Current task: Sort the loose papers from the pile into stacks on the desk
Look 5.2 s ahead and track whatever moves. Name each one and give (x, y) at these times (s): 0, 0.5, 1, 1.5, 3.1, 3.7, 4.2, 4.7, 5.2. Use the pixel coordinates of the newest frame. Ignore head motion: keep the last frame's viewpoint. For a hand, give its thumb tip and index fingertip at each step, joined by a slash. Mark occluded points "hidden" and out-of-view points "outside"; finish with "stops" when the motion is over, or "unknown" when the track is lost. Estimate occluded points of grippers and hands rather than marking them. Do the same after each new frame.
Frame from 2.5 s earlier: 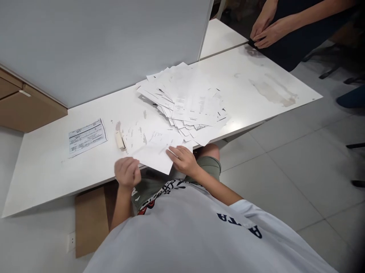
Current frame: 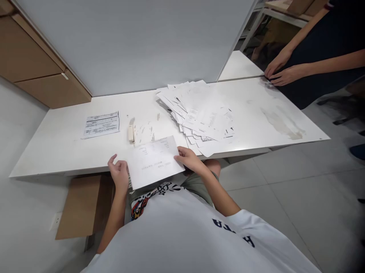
white papers with handwriting: (155, 162) (149, 154) (152, 150) (162, 151) hidden (99, 128) stops
white printed sheet: hidden hidden hidden hidden (206, 119) (214, 121) (204, 131) (213, 139) (236, 152)
left hand: (130, 162)/(122, 156) (128, 125)/(129, 120) (141, 128)/(144, 127) (128, 124)/(134, 123) (132, 146)/(133, 145) (162, 158)/(163, 162) (191, 132)/(190, 122) (197, 134)/(195, 123) (198, 154)/(201, 146)
right hand: (175, 157)/(173, 156) (168, 152)/(167, 150) (170, 151)/(169, 149) (184, 151)/(184, 150) (204, 135)/(210, 125) (200, 131)/(197, 134) (204, 143)/(205, 138) (223, 153)/(229, 150) (248, 170)/(257, 169)

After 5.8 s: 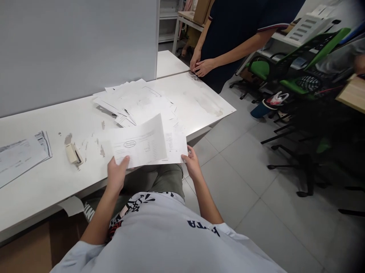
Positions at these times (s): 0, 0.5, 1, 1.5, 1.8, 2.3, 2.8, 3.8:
white papers with oval stamp: (139, 144) (150, 155) (113, 158) (96, 165) (98, 171) (97, 180) (98, 165) (99, 166)
left hand: (128, 155)/(126, 153) (136, 162)/(134, 158) (100, 165)/(89, 159) (74, 175)/(74, 172) (76, 178)/(76, 176) (68, 190)/(54, 181) (61, 155)/(57, 144) (77, 146)/(76, 139)
right hand: (182, 156)/(185, 147) (170, 151)/(166, 150) (140, 152)/(139, 146) (131, 151)/(130, 150) (134, 158)/(133, 155) (136, 163)/(132, 163) (129, 156)/(127, 155) (129, 153)/(127, 154)

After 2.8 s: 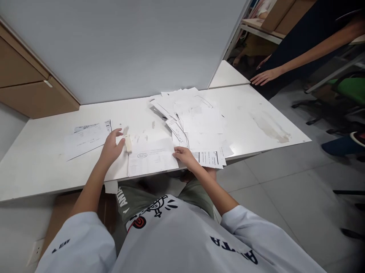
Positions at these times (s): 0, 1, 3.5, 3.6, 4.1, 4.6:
white papers with oval stamp: (152, 156) (150, 154) (90, 140) stops
mostly blank white papers: hidden hidden (199, 131) (188, 142) (159, 155) (156, 155)
left hand: (124, 139)/(122, 129) (133, 134)/(132, 127) (142, 161)/(134, 151) (154, 166)/(152, 154) (154, 165)/(147, 157) (159, 165)/(154, 157)
right hand: (173, 155)/(170, 153) (173, 152)/(170, 152) (208, 146)/(204, 142) (192, 161)/(187, 157) (172, 174)/(171, 162) (170, 171)/(165, 162)

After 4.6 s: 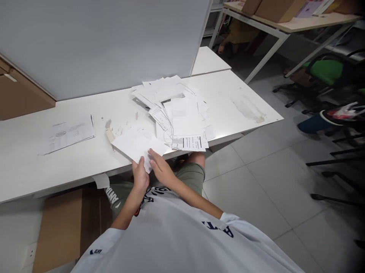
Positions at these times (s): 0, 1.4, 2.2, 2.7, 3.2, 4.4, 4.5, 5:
mostly blank white papers: (139, 146) (127, 155) (133, 163) (141, 149) (142, 149) (141, 146) (122, 144) (66, 132)
left hand: (142, 155)/(138, 149) (115, 159)/(108, 159) (114, 170)/(105, 167) (114, 160)/(114, 155) (121, 134)/(128, 131) (124, 155)/(122, 150) (106, 151)/(101, 146) (52, 141)/(41, 137)
right hand: (152, 160)/(148, 152) (152, 147)/(151, 147) (154, 152)/(152, 149) (160, 144)/(157, 139) (160, 143)/(158, 140) (167, 149)/(166, 146) (165, 149)/(165, 147) (189, 149)/(188, 149)

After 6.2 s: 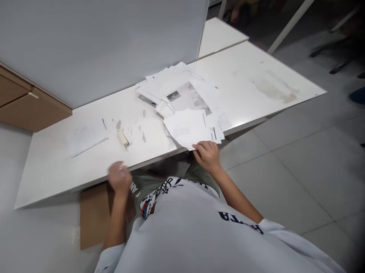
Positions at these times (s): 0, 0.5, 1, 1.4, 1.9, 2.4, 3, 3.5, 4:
white sheet with faint print: (188, 128) (164, 145) (168, 144) (170, 146) (173, 145) (175, 145) (169, 142) (197, 116) (196, 127)
printed worksheets with small diagrams: hidden hidden hidden hidden hidden (154, 145) (150, 142) (158, 142) (146, 144)
left hand: (125, 167)/(120, 161) (151, 163)/(153, 161) (156, 162)/(154, 161) (156, 163)/(151, 159) (159, 164)/(149, 154) (159, 164)/(158, 157) (153, 158)/(147, 150) (142, 159)/(137, 150) (120, 150)/(124, 143)
right hand: (193, 147)/(191, 148) (170, 158)/(172, 155) (181, 151)/(187, 141) (186, 153)/(190, 144) (189, 152)/(192, 144) (192, 145)/(186, 148) (185, 145)/(187, 150) (210, 124)/(210, 130) (169, 137)/(169, 121)

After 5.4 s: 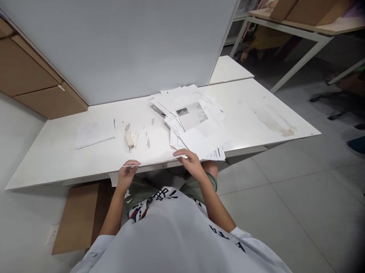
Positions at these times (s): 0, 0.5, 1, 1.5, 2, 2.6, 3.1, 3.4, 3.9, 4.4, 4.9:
printed worksheets with small diagrams: (155, 161) (151, 155) (153, 154) (155, 152) (154, 152) (155, 154) (155, 152) (154, 151) (154, 149) (168, 145) (124, 135)
cream stapler: (129, 140) (129, 140) (129, 140) (133, 138) (133, 136) (133, 138) (133, 137) (133, 136) (133, 141) (134, 147) (134, 147)
left hand: (140, 165)/(138, 165) (125, 169)/(108, 159) (123, 142)/(113, 131) (134, 130)/(136, 126) (136, 131)/(140, 128) (136, 132)/(141, 129) (137, 132)/(141, 129) (136, 132)/(141, 129) (136, 133)/(142, 129) (135, 128)/(137, 126) (110, 140)/(109, 134)
right hand: (177, 156)/(175, 157) (169, 150)/(167, 148) (170, 148)/(168, 147) (172, 146)/(170, 145) (172, 146)/(168, 145) (172, 146)/(169, 144) (172, 145)/(169, 143) (172, 145)/(169, 143) (172, 145)/(169, 143) (186, 143)/(184, 140) (170, 140)/(170, 138)

